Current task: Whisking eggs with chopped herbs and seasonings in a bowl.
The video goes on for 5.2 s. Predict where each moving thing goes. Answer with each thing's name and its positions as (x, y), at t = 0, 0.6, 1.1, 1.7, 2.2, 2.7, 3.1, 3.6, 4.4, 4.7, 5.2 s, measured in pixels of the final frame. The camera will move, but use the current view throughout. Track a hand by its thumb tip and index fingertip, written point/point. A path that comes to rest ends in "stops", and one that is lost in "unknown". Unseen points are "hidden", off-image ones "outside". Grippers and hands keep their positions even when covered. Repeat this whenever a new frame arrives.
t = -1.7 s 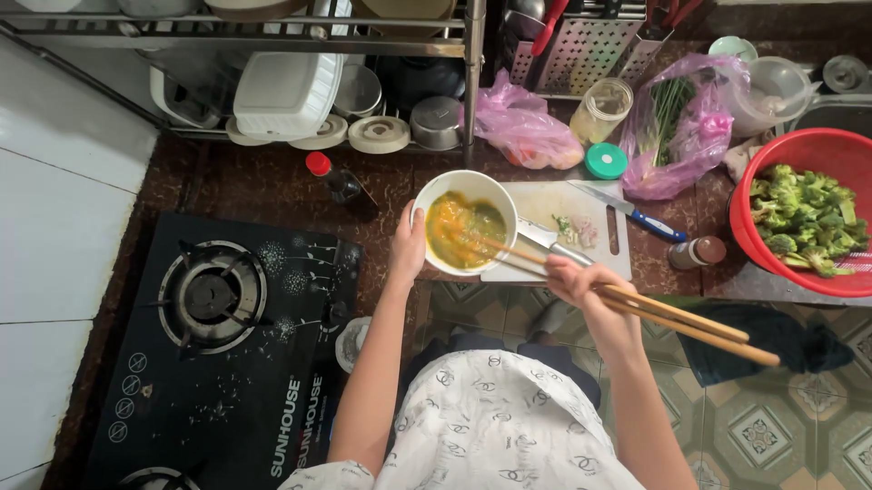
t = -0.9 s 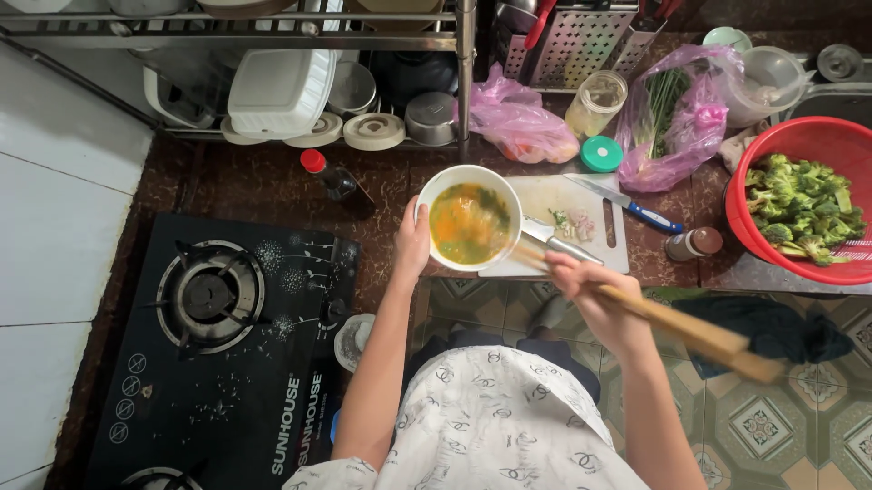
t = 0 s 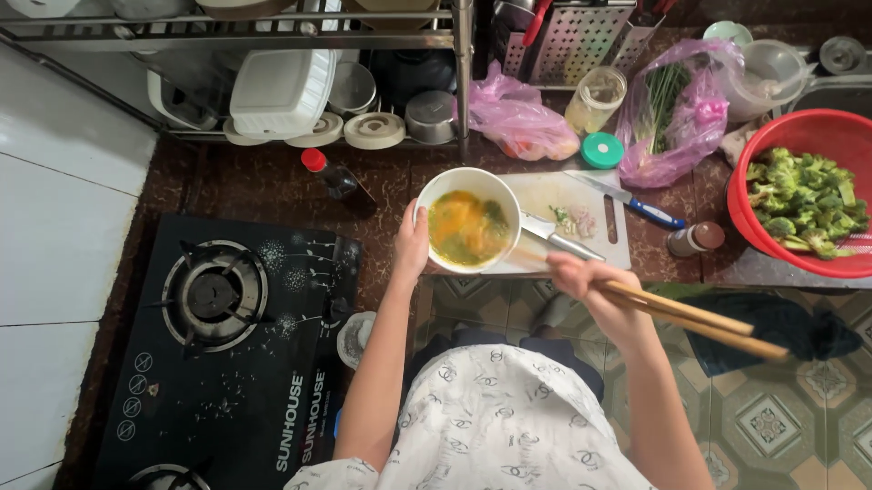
pair of long wooden chopsticks: (634, 299) (627, 287) (625, 290) (622, 303) (655, 297) (639, 287) (651, 296) (643, 280) (659, 292) (644, 278) (647, 282)
right hand: (578, 270)/(579, 289) (582, 266)/(585, 284) (584, 269)/(587, 283) (569, 271)/(565, 284) (580, 263)/(579, 281) (587, 270)/(588, 286) (587, 266)/(587, 281) (592, 261)/(594, 281) stops

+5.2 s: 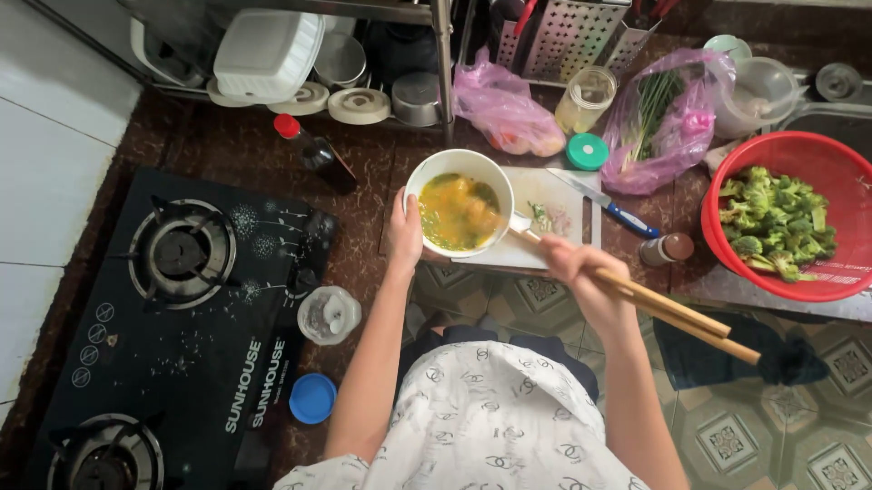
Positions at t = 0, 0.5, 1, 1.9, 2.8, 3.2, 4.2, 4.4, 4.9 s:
pair of long wooden chopsticks: (616, 283) (615, 294) (641, 282) (626, 287) (648, 279) (635, 278) (631, 286) (632, 290) (643, 294)
right hand: (569, 257)/(567, 274) (568, 267)/(572, 282) (579, 251)/(581, 272) (547, 270)/(546, 271) (584, 256)/(585, 270) (584, 252)/(586, 268) (588, 261)/(589, 278) stops

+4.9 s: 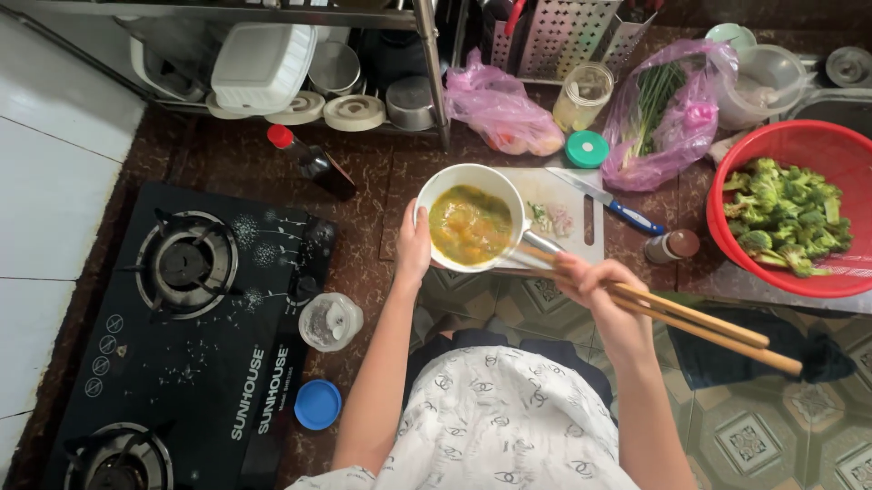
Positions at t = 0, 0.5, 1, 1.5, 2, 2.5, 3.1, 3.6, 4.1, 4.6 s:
white bowl of beaten egg: (469, 218) (467, 217) (466, 218) (467, 219) (466, 218) (441, 223) (428, 219) (427, 222) (420, 207) (420, 207)
pair of long wooden chopsticks: (640, 301) (623, 286) (620, 297) (618, 296) (624, 296) (565, 268) (523, 224) (473, 197) (398, 251) (362, 245)
left hand: (421, 209)/(419, 197) (418, 208)/(416, 198) (418, 209)/(420, 197) (420, 209)/(420, 198) (419, 211)/(418, 199) (399, 225)/(396, 213) (394, 226)/(389, 215) (394, 231)/(395, 225) (421, 216)/(416, 205) (354, 220)/(364, 223)
right hand: (581, 269)/(583, 284) (583, 267)/(579, 281) (575, 274)/(572, 288) (570, 272)/(568, 287) (576, 269)/(573, 284) (531, 260)/(530, 269) (489, 219)/(486, 209) (449, 211)/(443, 217) (396, 244)/(392, 234) (523, 235)/(528, 213)

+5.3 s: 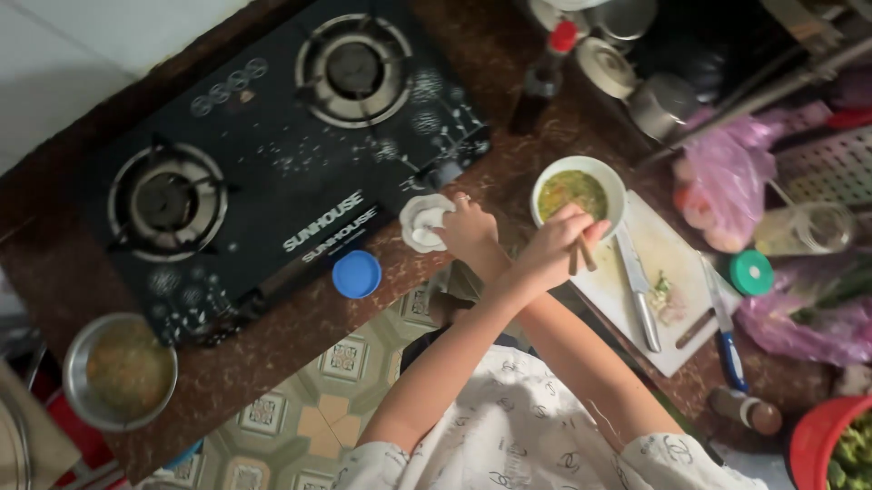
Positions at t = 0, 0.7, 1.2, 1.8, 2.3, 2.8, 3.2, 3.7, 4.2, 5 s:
pair of long wooden chopsticks: (578, 245) (576, 233) (574, 215) (576, 214) (570, 172) (570, 139) (575, 138) (574, 138) (571, 137) (655, 219)
small white plastic spoon: (433, 223) (439, 232) (439, 222) (444, 227) (460, 212) (615, 214) (675, 177) (683, 175) (538, 212) (469, 229)
left hand: (602, 228)/(589, 234) (600, 216)/(586, 228) (601, 204)/(582, 217) (601, 201)/(583, 213) (601, 161)/(582, 190) (594, 123)/(577, 147) (599, 120)/(584, 147) (596, 116)/(582, 146) (594, 119)/(581, 144) (665, 220)/(673, 208)
right hand: (433, 233)/(446, 223) (461, 224)/(460, 215) (463, 224)/(458, 222) (466, 223)/(458, 216) (477, 209)/(474, 202) (638, 213)/(634, 210) (690, 186)/(690, 185) (699, 183)/(697, 183) (563, 214)/(562, 211) (602, 208)/(616, 189)

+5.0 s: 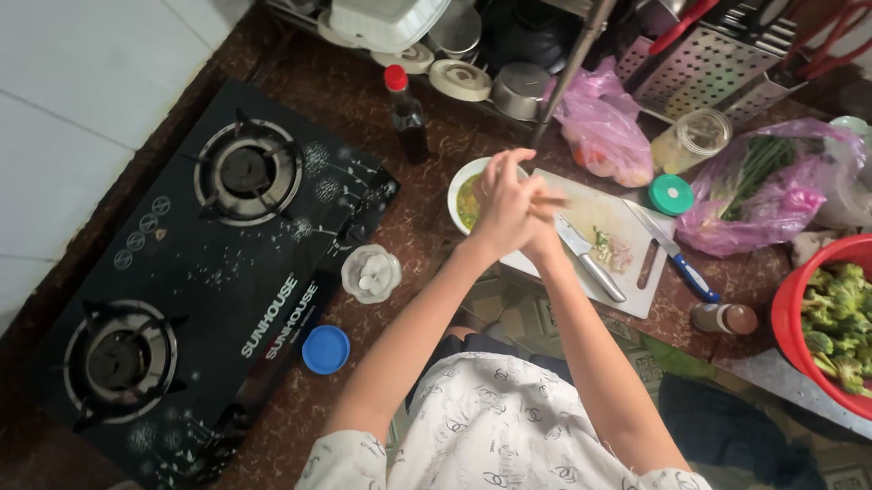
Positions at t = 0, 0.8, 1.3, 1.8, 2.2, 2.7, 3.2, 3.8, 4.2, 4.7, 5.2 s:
white bowl of beaten egg: (484, 199) (497, 206) (503, 209) (503, 210) (502, 208) (505, 206) (505, 210) (520, 210) (522, 218) (528, 210) (536, 213)
pair of long wooden chopsticks: (540, 204) (594, 267) (585, 239) (576, 241) (609, 260) (618, 269) (625, 288) (642, 315) (653, 322) (666, 317) (665, 328)
left hand: (543, 204)/(544, 191) (470, 230)/(453, 204) (471, 228)/(458, 201) (472, 229)/(459, 201) (470, 224)/(457, 199) (473, 204)/(458, 201) (469, 200)/(477, 199) (483, 189)/(486, 190) (487, 194)/(491, 198) (493, 185)/(495, 188) (501, 188)/(504, 194)
right hand: (496, 212)/(500, 190) (561, 253)/(557, 257) (555, 222)/(553, 224) (552, 228)/(550, 228) (580, 245)/(579, 249) (579, 254)/(576, 258) (585, 273)/(579, 276) (600, 283)/(594, 295) (604, 295)/(595, 295) (621, 295)/(618, 295) (631, 301)/(619, 308)

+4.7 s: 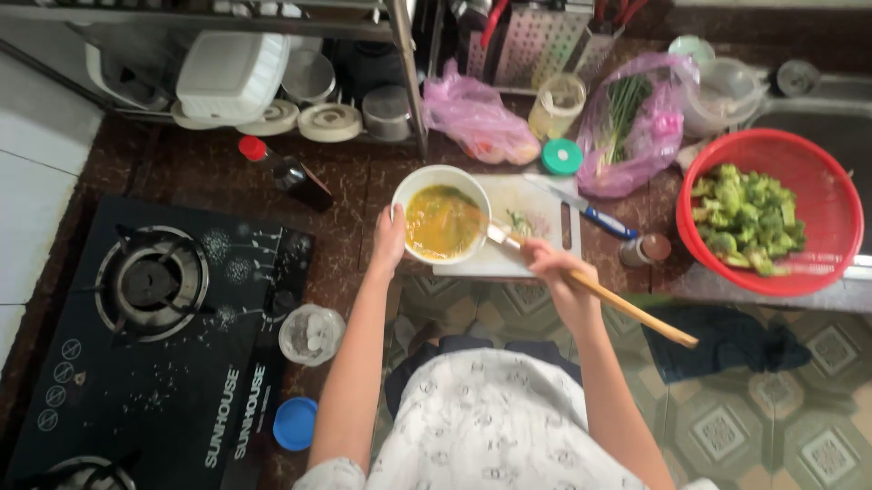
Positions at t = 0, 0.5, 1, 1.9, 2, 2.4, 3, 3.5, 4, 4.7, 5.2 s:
pair of long wooden chopsticks: (578, 278) (582, 288) (588, 280) (586, 285) (586, 291) (594, 284) (598, 275) (594, 280) (601, 271) (591, 271) (594, 270)
left hand: (397, 205)/(403, 205) (405, 204)/(414, 207) (407, 206)/(415, 206) (410, 208)/(417, 207) (411, 209)/(421, 210) (407, 207)/(417, 209) (402, 205)/(412, 207) stops
right hand: (535, 271)/(532, 273) (547, 273)/(538, 283) (545, 275)/(539, 275) (558, 274)/(550, 279) (547, 276)/(539, 288) (549, 271)/(544, 282) (561, 262)/(554, 267) (544, 273)/(537, 281) (544, 263)/(538, 266) (553, 256)/(546, 264) (551, 263)/(547, 276)

